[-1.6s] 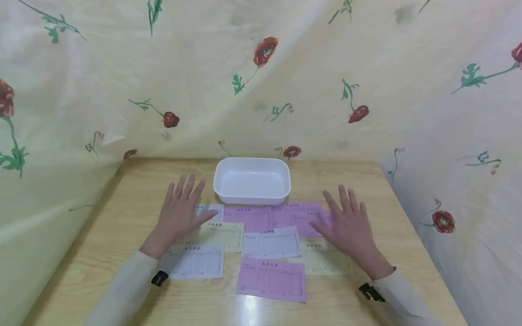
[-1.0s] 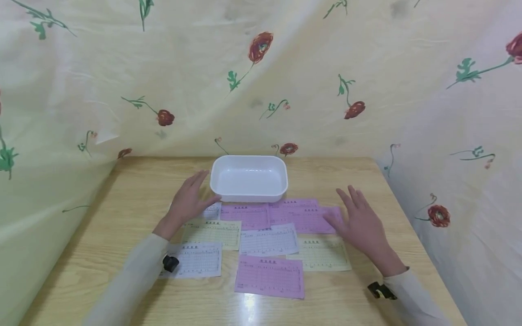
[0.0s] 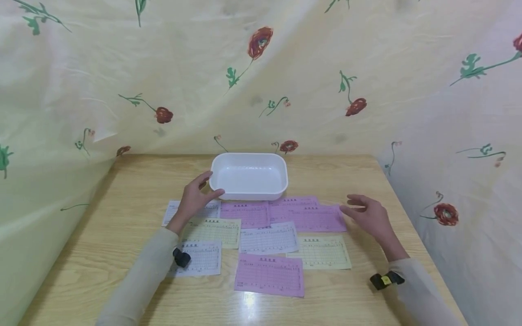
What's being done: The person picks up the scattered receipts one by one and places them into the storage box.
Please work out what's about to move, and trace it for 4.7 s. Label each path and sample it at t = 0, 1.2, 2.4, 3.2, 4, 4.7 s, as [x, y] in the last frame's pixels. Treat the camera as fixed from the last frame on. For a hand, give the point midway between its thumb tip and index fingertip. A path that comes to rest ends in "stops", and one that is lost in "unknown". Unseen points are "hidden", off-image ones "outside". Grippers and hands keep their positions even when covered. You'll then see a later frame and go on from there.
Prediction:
pink paper receipt: [317, 218] [316, 219] [323, 220] [331, 200] [319, 174] [288, 164]
right hand: [353, 201] [346, 212] [351, 209] [367, 193] [355, 169] [322, 157]

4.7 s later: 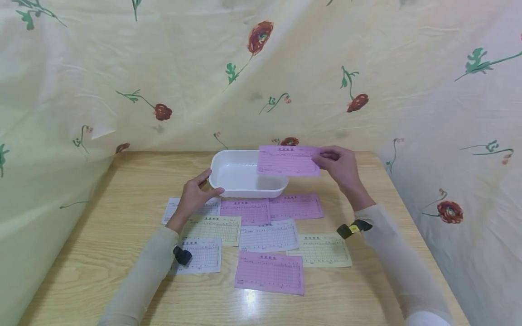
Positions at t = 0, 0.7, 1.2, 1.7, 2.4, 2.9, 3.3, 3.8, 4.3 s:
pink paper receipt: [289, 161] [261, 158] [252, 161] [246, 163] [241, 172] [240, 175] [242, 179] stops
right hand: [324, 154] [293, 152] [283, 155] [277, 157] [268, 163] [266, 165] [269, 161] [281, 159] [303, 172]

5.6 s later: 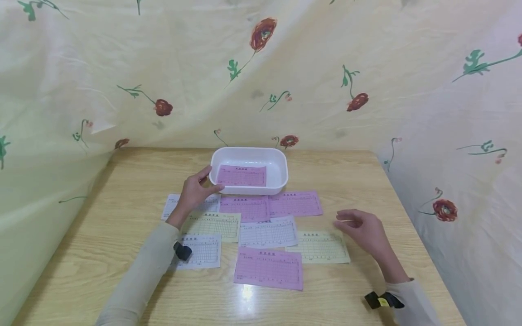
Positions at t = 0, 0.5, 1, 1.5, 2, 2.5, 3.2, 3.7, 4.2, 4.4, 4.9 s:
yellow paper receipt: [317, 247] [317, 247] [317, 247] [317, 247] [320, 247] [324, 244] [339, 225] [337, 206] [322, 186] [315, 180] [295, 165]
right hand: [345, 217] [350, 226] [351, 232] [349, 234] [350, 239] [355, 234] [375, 217] [376, 202] [360, 183] [352, 177] [330, 162]

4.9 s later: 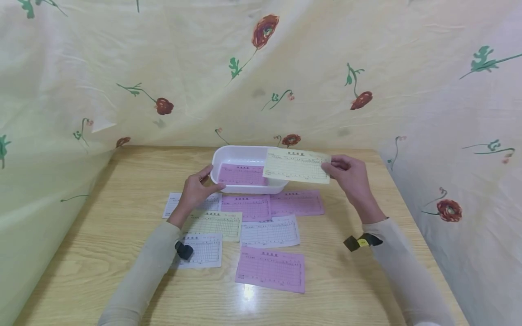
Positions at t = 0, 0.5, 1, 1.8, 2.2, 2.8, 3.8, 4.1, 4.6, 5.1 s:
yellow paper receipt: [297, 166] [278, 159] [261, 156] [244, 164] [241, 168] [243, 175] stops
right hand: [333, 162] [312, 155] [294, 150] [273, 157] [269, 161] [268, 160] [309, 166] [320, 173] [327, 186] [327, 192]

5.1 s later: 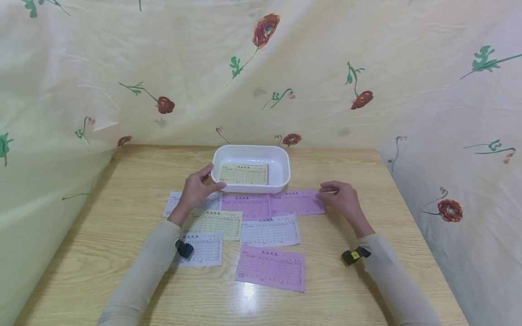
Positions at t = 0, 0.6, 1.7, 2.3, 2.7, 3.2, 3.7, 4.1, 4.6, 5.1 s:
pink paper receipt: [297, 203] [294, 202] [298, 201] [306, 198] [312, 197] [325, 193] [333, 178] [324, 165] [302, 153] [280, 147]
right hand: [328, 191] [327, 195] [330, 195] [338, 193] [345, 191] [360, 188] [369, 178] [358, 164] [337, 150] [314, 144]

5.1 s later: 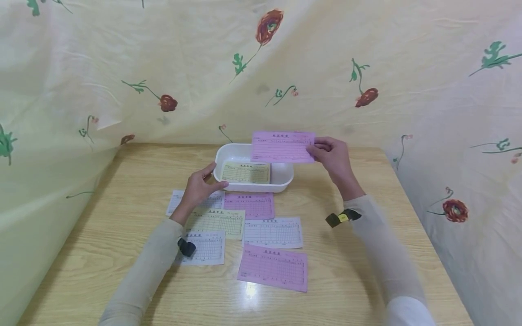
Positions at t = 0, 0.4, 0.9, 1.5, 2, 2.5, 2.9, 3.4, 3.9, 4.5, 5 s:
pink paper receipt: [283, 148] [266, 149] [254, 156] [248, 165] [246, 169] stops
right hand: [317, 144] [299, 145] [286, 151] [275, 158] [272, 159] [279, 154] [290, 159] [305, 178] [314, 200] [313, 215] [311, 221]

